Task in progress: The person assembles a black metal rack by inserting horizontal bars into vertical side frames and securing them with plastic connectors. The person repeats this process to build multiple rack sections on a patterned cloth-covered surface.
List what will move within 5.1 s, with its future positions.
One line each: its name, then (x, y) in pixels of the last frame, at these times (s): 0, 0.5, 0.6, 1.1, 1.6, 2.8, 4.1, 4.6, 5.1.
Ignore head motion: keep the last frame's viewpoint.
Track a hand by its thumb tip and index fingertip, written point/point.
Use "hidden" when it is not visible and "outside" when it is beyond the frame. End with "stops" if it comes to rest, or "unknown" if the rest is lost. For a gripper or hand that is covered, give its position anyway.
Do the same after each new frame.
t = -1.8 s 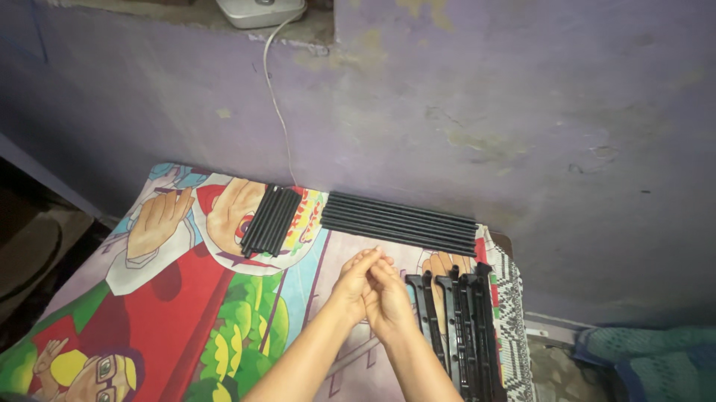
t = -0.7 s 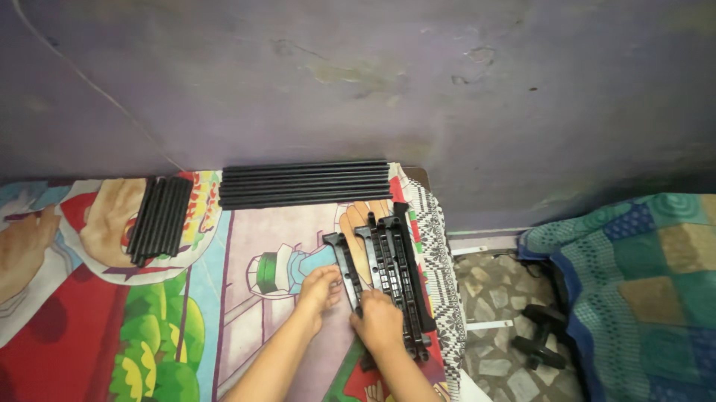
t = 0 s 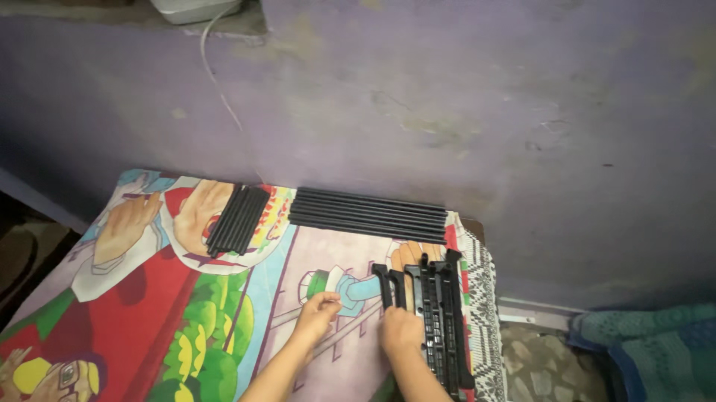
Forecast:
black plastic side frame: (392, 318) (336, 311) (307, 303) (245, 250) (252, 239) (262, 243) (240, 262) (256, 273) (273, 277)
long black metal rod: (366, 232) (366, 232) (366, 232) (358, 239) (347, 248) (356, 291) (340, 321) (344, 338) (355, 340)
left hand: (337, 308)/(337, 301) (303, 292)/(313, 266) (289, 303)/(289, 297) (245, 258)/(247, 268) (248, 256)/(253, 260) (260, 264)/(265, 267) (243, 279)/(247, 284) (253, 281)/(255, 301) (268, 286)/(269, 307)
right hand: (392, 320)/(393, 322) (338, 317)/(344, 311) (314, 313)/(324, 301) (330, 250)/(329, 234) (325, 256)/(315, 245) (310, 301)/(296, 284) (265, 324)/(265, 315) (341, 284)/(345, 278) (362, 248)/(360, 237)

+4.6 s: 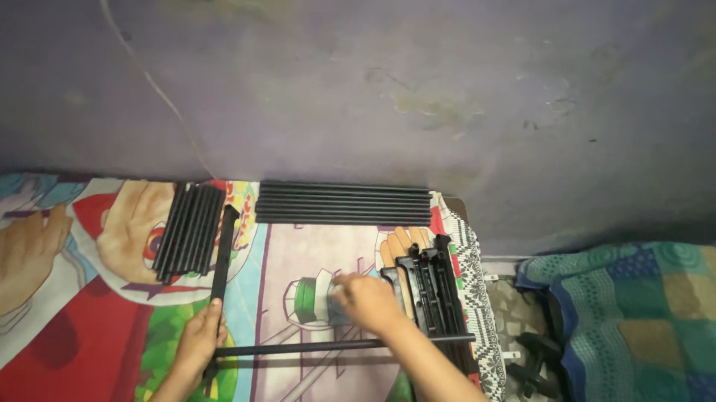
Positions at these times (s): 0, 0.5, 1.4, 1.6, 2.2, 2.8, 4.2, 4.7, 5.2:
black plastic side frame: (218, 293) (235, 287) (219, 293) (223, 291) (216, 300) (209, 302) (198, 281) (212, 284) (217, 290)
long black metal rod: (341, 345) (346, 339) (331, 337) (329, 355) (333, 367) (335, 356) hidden (211, 356) (219, 365)
long black metal rod: (342, 221) (339, 221) (347, 251) (336, 270) (340, 285) (341, 287) (310, 315) (312, 325) (314, 336)
long black metal rod: hidden hidden (337, 215) (337, 215) (337, 215) (337, 215) (330, 211) (326, 226) (323, 243)
long black metal rod: hidden hidden (339, 210) (339, 210) (339, 210) (339, 210) (339, 210) (325, 231) (325, 228)
left hand: (216, 302)/(224, 324) (231, 298)/(237, 321) (215, 299)/(229, 302) (215, 301)/(228, 313) (205, 311)/(218, 325) (202, 313)/(217, 325) (190, 285)/(202, 310) (207, 283)/(214, 307) (211, 284)/(217, 312)
right hand: (334, 292)/(334, 283) (339, 239)/(335, 227) (318, 258)/(314, 249) (304, 283)/(299, 274) (305, 299)/(302, 290) (297, 307)/(293, 294) (300, 223)/(293, 206) (296, 243)/(278, 231) (286, 265)/(262, 248)

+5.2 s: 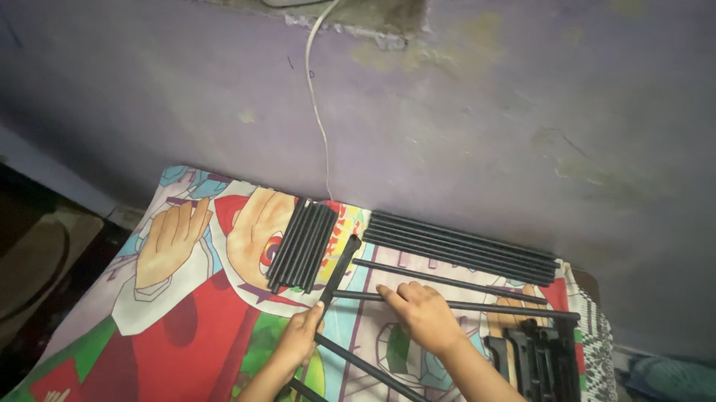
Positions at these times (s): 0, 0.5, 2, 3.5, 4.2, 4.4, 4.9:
black plastic side frame: (322, 310) (321, 313) (308, 317) (294, 363) (236, 366) (245, 352) (261, 350)
black plastic side frame: (501, 369) (501, 369) (501, 369) (501, 369) (501, 369) (501, 369) outside
long black metal rod: (313, 394) outside (344, 373) hidden hidden hidden outside
long black metal rod: (408, 392) outside hidden outside outside outside outside
long black metal rod: (453, 305) (467, 339) (419, 360) (445, 400) (367, 391) (362, 369) (374, 371)
long black metal rod: (449, 280) (449, 280) (434, 286) (476, 374) (377, 349) (369, 330) (379, 322)
left hand: (318, 304)/(318, 333) (319, 309)/(317, 333) (321, 292)/(323, 314) (301, 326)/(308, 338) (248, 328)/(256, 344) (262, 316)/(269, 329) (281, 316)/(268, 303)
right hand: (400, 311)/(381, 287) (395, 327)/(385, 305) (394, 290)/(382, 273) (387, 354)/(377, 330) (471, 377)/(470, 355) (453, 382)/(453, 361) outside/(525, 395)

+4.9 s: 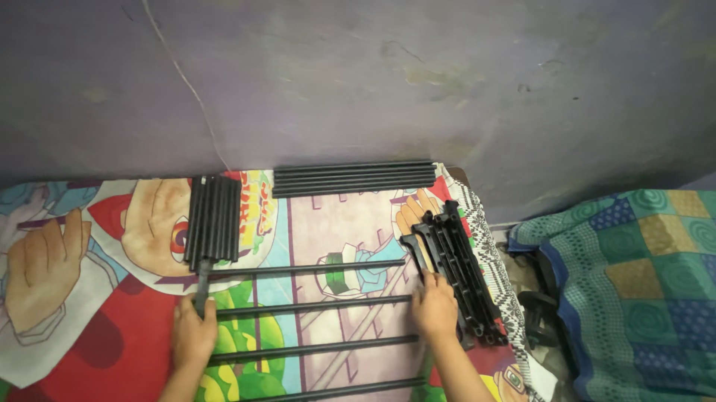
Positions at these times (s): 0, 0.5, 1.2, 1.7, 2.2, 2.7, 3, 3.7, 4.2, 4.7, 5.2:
black plastic side frame: (199, 329) (209, 349) (219, 353) stops
black plastic side frame: (432, 290) (422, 283) (383, 285) (410, 297) (412, 309) (416, 316) stops
long black metal rod: (313, 394) (325, 399) (342, 391) stops
long black metal rod: (313, 348) (323, 352) stops
long black metal rod: (307, 268) (307, 274) (307, 271) (307, 271) (309, 274) (313, 272) (312, 272) (314, 271) (315, 275) (321, 271) (321, 271)
left hand: (210, 297)/(192, 292) (219, 326)/(188, 313) (399, 274)/(394, 256) (397, 288)/(393, 266) (386, 259)/(388, 256) (395, 263)/(392, 260) (394, 262)/(393, 259) (392, 261)/(390, 259) (391, 261)/(390, 259) (398, 278)/(397, 269) (398, 300)/(395, 296)
right hand: (417, 291)/(427, 268) (425, 278)/(432, 265) (422, 280)/(410, 268) (419, 293)/(421, 281) (411, 291)/(411, 265) (418, 287)/(414, 276) (415, 290)/(411, 277) (410, 291)/(410, 276) (409, 282)/(412, 264) (409, 293)/(413, 268) (414, 292)/(412, 274)

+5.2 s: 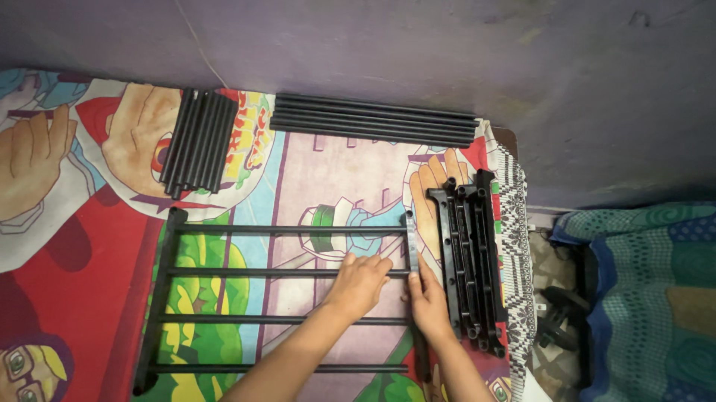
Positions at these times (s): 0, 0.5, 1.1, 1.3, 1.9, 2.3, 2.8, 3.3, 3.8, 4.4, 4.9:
black plastic side frame: (417, 294) (416, 293) (410, 293) (413, 290) (417, 282) (417, 281) (417, 278) (414, 277) (412, 281) (417, 273) (416, 275)
left hand: (387, 280)/(385, 274) (389, 276)/(386, 270) (395, 280)/(397, 266) (393, 330)/(391, 314) (387, 315)/(393, 308) (381, 319)/(394, 310) (377, 318)/(395, 302) (386, 310)/(397, 299) (393, 323)/(404, 306) (395, 358)/(395, 348) (394, 358)/(400, 344)
right hand: (411, 274)/(416, 253) (415, 272)/(415, 252) (413, 272)/(410, 254) (419, 286)/(422, 264) (418, 302)/(424, 276) (421, 300)/(421, 277) (407, 312)/(419, 281) (422, 300)/(417, 280) (419, 299)/(411, 281) (426, 298)/(417, 280) (427, 297)/(417, 281)

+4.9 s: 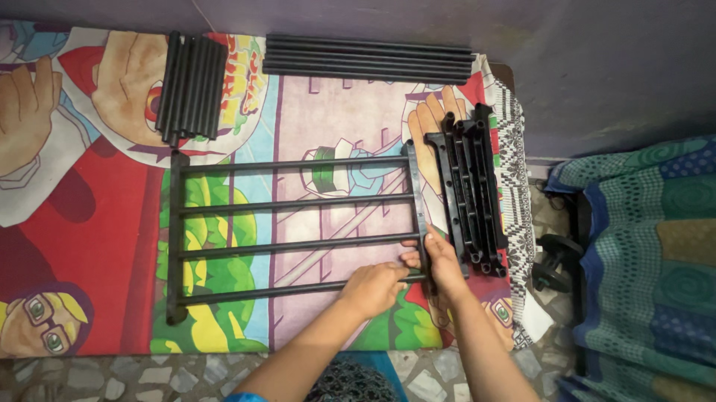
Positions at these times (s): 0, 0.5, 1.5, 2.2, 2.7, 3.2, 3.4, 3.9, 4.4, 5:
black plastic side frame: (177, 234) (177, 234) (177, 234) (177, 234) (177, 234) (186, 229) (179, 230) (181, 222) (174, 218) (171, 216)
long black metal rod: (302, 289) (304, 289) (315, 289) (311, 285) (314, 289) (317, 285) (309, 288) (302, 284) (297, 280) (293, 275)
long black metal rod: (299, 246) (299, 246) (299, 246) (299, 246) (299, 246) (315, 244) (306, 245) (301, 240) (296, 236) (293, 232)
long black metal rod: (298, 204) (298, 204) (298, 204) (298, 204) (298, 204) (311, 204) (302, 204) (299, 199) (293, 194) (290, 190)
long black metal rod: (296, 164) (296, 164) (296, 164) (296, 164) (296, 164) (311, 164) (299, 165) (299, 158) (291, 153) (291, 150)
left hand: (402, 287)/(407, 276) (404, 291)/(408, 277) (414, 282)/(413, 272) (415, 279)/(414, 272) (417, 280)/(414, 268) (187, 231)/(158, 222) (175, 229)/(169, 222) (181, 220)/(178, 220) (184, 179)/(175, 168) (177, 174)/(171, 154)
right hand: (430, 235)/(420, 223) (432, 235)/(424, 222) (435, 229)/(428, 212) (436, 227)/(428, 211) (434, 227)/(430, 210) (426, 230)/(432, 217) (420, 229)/(427, 216) (421, 222)/(429, 218) (408, 181)/(419, 164) (414, 174)/(422, 148)

